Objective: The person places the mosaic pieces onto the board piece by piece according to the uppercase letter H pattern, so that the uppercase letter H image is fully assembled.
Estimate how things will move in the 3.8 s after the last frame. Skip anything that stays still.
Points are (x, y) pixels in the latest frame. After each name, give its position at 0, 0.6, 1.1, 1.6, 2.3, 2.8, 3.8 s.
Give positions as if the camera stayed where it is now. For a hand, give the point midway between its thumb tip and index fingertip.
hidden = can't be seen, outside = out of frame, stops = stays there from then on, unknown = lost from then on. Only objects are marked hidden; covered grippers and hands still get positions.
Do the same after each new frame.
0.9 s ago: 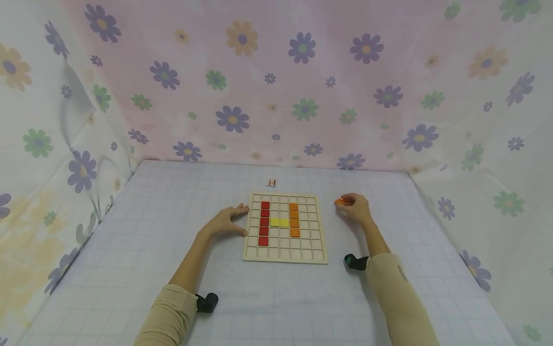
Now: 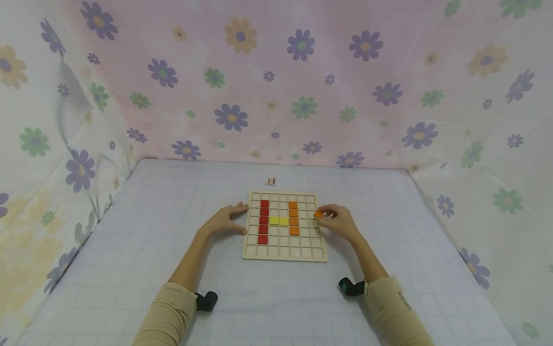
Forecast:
orange square mosaic tile: (319, 214) (299, 231) (297, 240) (295, 241) (296, 241) (295, 241) hidden
right hand: (323, 216) (304, 233) (298, 240) stops

